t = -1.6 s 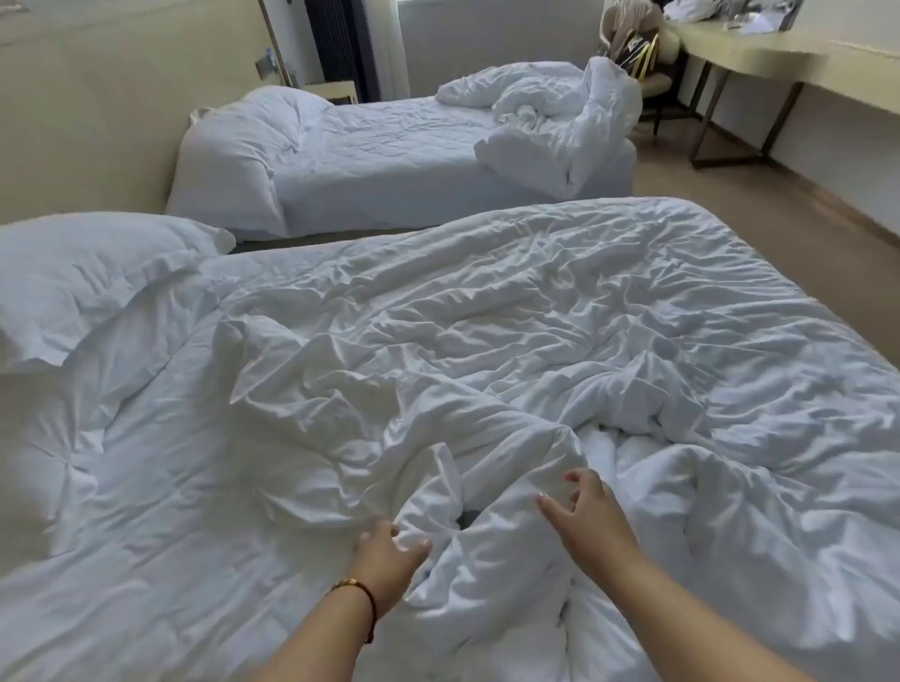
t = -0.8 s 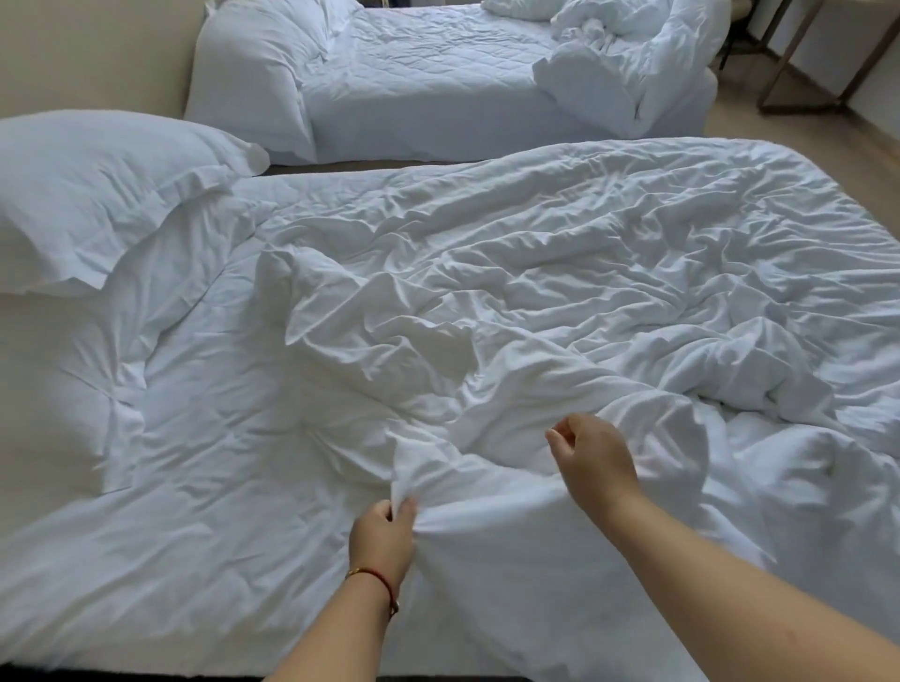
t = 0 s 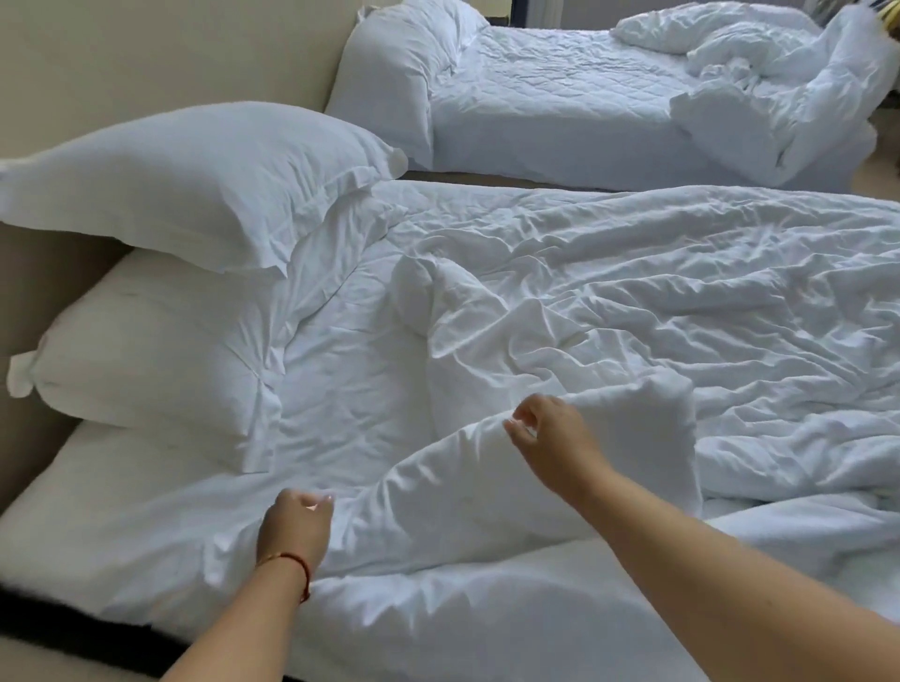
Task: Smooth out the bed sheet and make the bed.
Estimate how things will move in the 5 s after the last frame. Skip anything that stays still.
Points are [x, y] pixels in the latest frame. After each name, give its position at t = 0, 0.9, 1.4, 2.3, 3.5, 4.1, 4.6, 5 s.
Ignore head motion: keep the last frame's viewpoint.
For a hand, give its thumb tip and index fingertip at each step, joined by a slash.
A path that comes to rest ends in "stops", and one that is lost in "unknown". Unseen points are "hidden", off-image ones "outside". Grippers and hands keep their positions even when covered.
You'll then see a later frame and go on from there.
white duvet: [675, 422] [589, 339] [547, 304] [555, 349] [613, 436] [710, 497] [739, 408] [681, 368]
left hand: [329, 496]/[321, 515] [463, 383]/[463, 414] [402, 181]/[381, 188] [375, 292]/[361, 302] [315, 516]/[320, 526] [240, 536]/[262, 534] [335, 425]/[349, 417] [408, 429]/[370, 456]
right hand: [509, 415]/[517, 416] [436, 375]/[456, 333] [449, 174]/[447, 176] [494, 242]/[494, 252] [458, 560]/[460, 562] [615, 671]/[594, 674] [689, 439]/[691, 431] [525, 490]/[555, 433]

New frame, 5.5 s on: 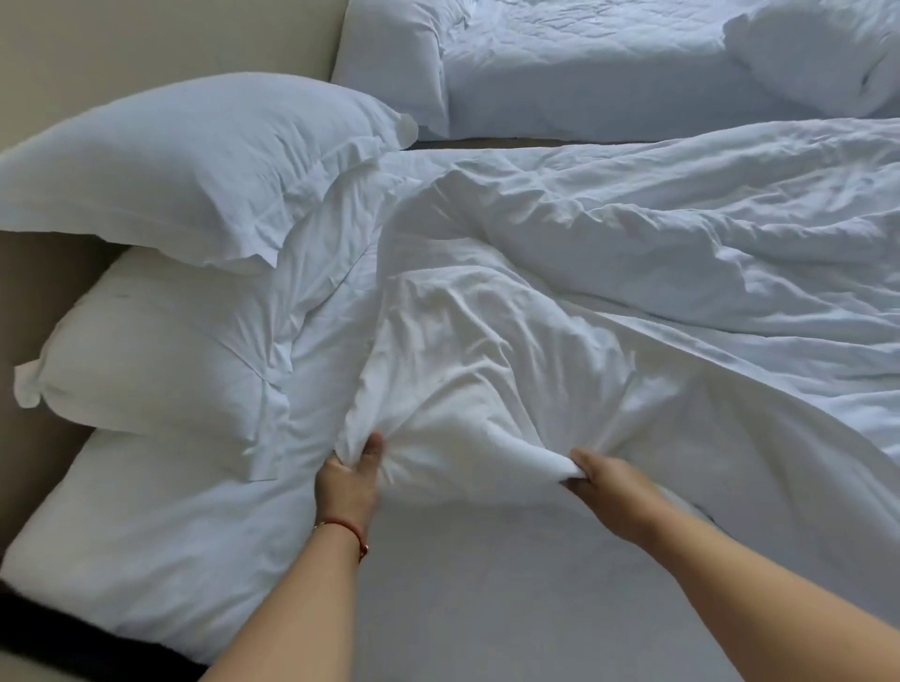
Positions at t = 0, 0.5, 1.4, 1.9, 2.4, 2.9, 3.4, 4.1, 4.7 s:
white duvet: [675, 352] [636, 481] [663, 414] [713, 371] [713, 371] [713, 371] [713, 371] outside outside
left hand: [383, 430]/[372, 441] outside [378, 390]/[356, 388] [461, 338]/[441, 294] [605, 485]/[594, 471] outside outside outside outside
right hand: [560, 474]/[580, 482] outside [593, 353]/[628, 362] [576, 313]/[599, 277] [682, 508]/[685, 511] outside unknown

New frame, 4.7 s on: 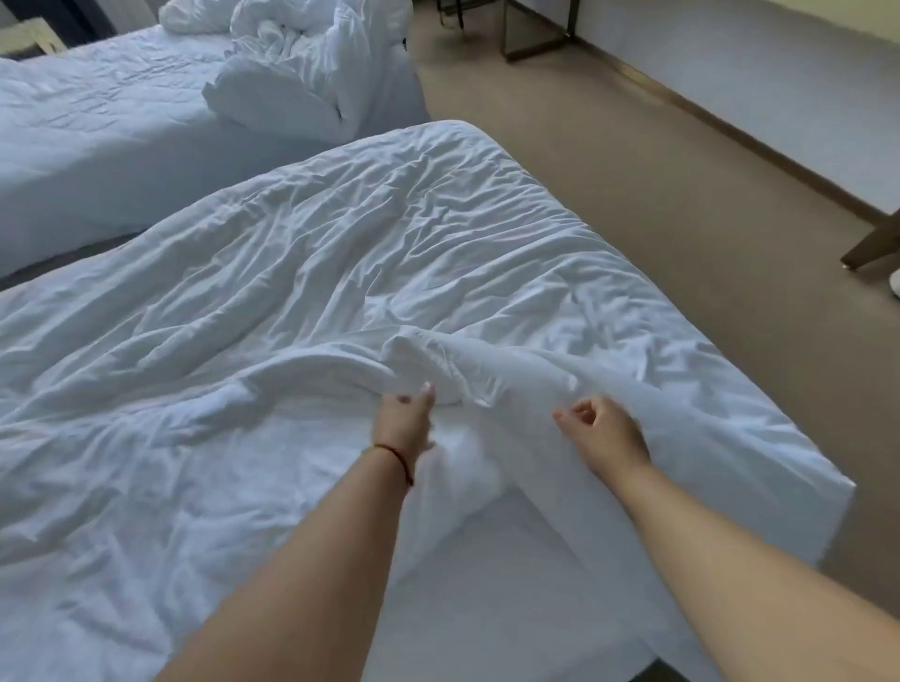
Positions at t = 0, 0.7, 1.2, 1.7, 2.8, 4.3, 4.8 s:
white duvet: [337, 373] [396, 348] [468, 377] [518, 336] [771, 235] [682, 151] [574, 200]
left hand: [433, 385]/[434, 406] [579, 416]/[569, 421] [761, 499]/[737, 489] [823, 491]/[729, 486] outside [860, 193]/[854, 223] [789, 319]/[823, 312]
right hand: [555, 415]/[572, 423] [585, 433]/[595, 440] [646, 434]/[668, 450] [704, 384]/[706, 393] outside [773, 208]/[764, 225] [639, 228]/[632, 235]

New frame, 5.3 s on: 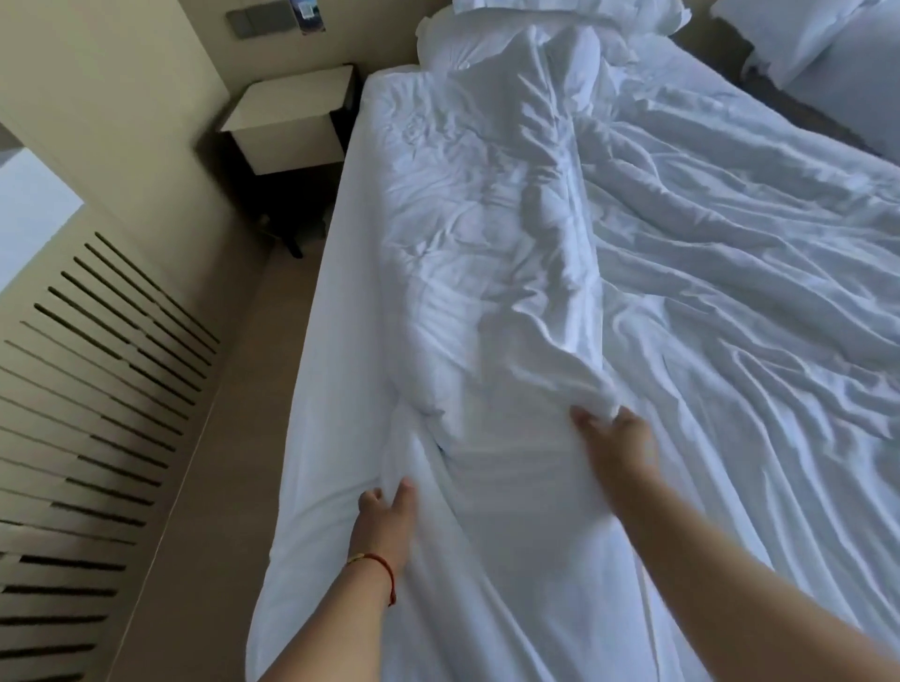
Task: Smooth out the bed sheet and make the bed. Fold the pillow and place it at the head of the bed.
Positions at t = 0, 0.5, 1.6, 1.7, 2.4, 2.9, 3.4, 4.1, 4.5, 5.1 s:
white duvet: [619, 309] [649, 321] [616, 395] [616, 395] [636, 342] [623, 328] [610, 318] [647, 342] stops
left hand: [404, 475]/[377, 486] [463, 479]/[444, 488] [369, 667]/[323, 655] [402, 633]/[350, 592] [449, 440]/[403, 420] [414, 443]/[366, 458] [479, 414]/[449, 384] [458, 680]/[375, 639] outside/[678, 649] outside
right hand: [575, 407]/[585, 420] [714, 389]/[743, 393] [643, 589]/[742, 595] [656, 600]/[722, 627] [678, 410]/[698, 419] [658, 279]/[657, 319] [643, 315]/[684, 305] [740, 666]/[837, 657] outside outside

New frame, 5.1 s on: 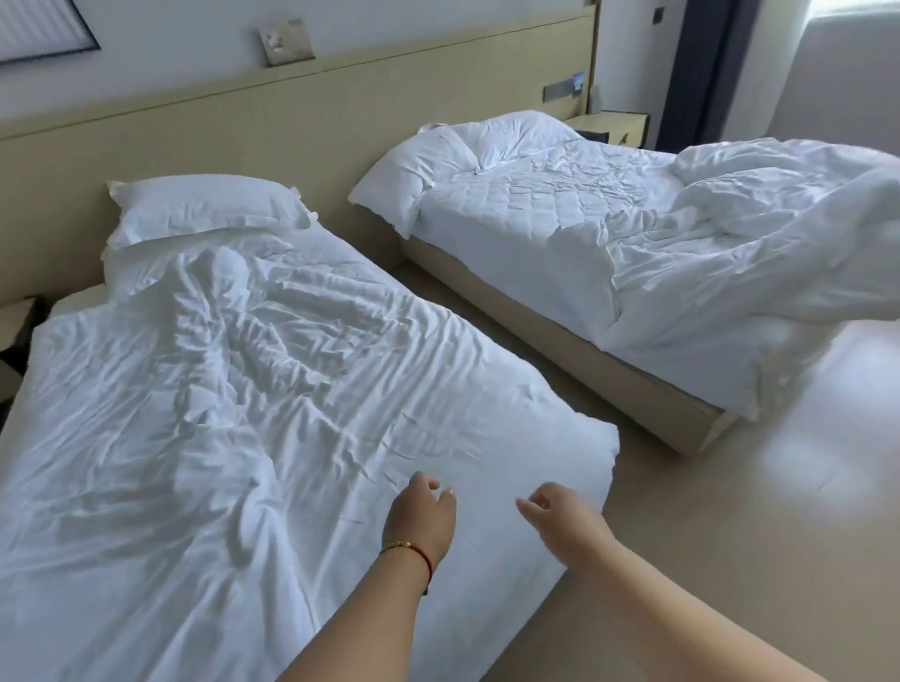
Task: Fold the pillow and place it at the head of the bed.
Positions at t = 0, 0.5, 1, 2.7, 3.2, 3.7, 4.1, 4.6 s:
white duvet: [267, 436] [267, 436] [267, 436] [267, 436] [247, 294] [280, 237] [281, 239] [234, 289]
left hand: [446, 483]/[438, 483] [563, 326]/[552, 330] [543, 266]/[537, 273] [306, 246]/[295, 259] [312, 281]/[306, 288] [329, 250]/[335, 247] [310, 229]/[314, 240] [262, 242]/[266, 262]
right hand: [516, 495]/[532, 517] [607, 321]/[611, 340] [575, 246]/[578, 261] [271, 231]/[279, 228] [257, 264]/[265, 270] [301, 214]/[311, 213] [296, 215]/[302, 222] [261, 229]/[283, 239]

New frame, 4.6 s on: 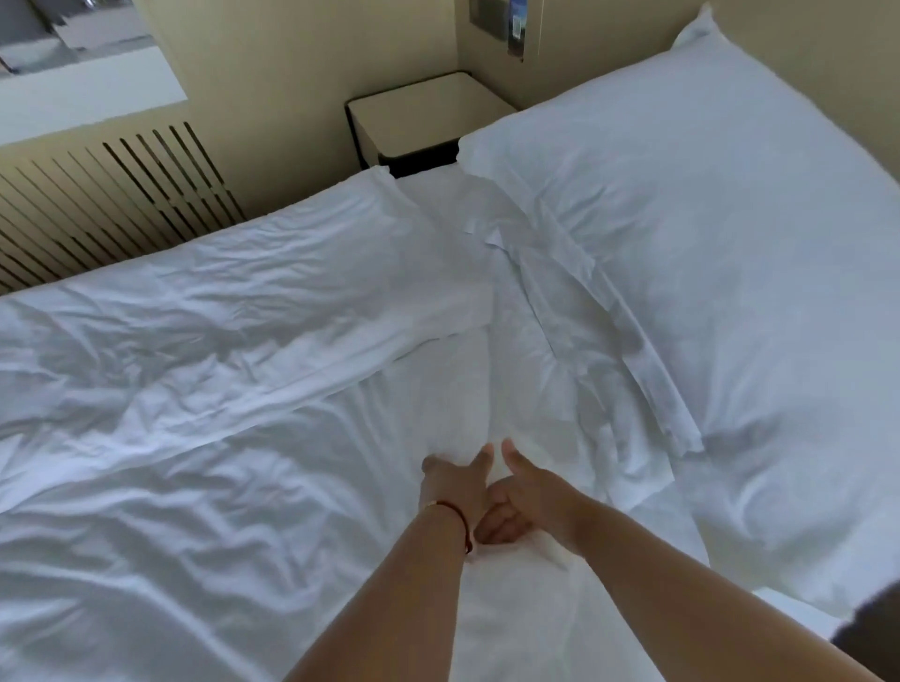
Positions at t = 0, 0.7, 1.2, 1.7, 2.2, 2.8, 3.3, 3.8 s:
white duvet: [225, 436] [265, 476] [131, 569] [131, 569] outside [79, 639] [212, 518] [124, 641]
left hand: [484, 441]/[443, 461] [480, 493]/[501, 496] outside outside outside [225, 615]/[242, 625] [136, 490]/[151, 484] [182, 667]/[198, 673]
right hand: [500, 440]/[474, 521] [732, 472]/[745, 506] [460, 652]/[503, 644] outside outside [394, 491]/[399, 520] [427, 369]/[435, 373] [464, 467]/[479, 458]

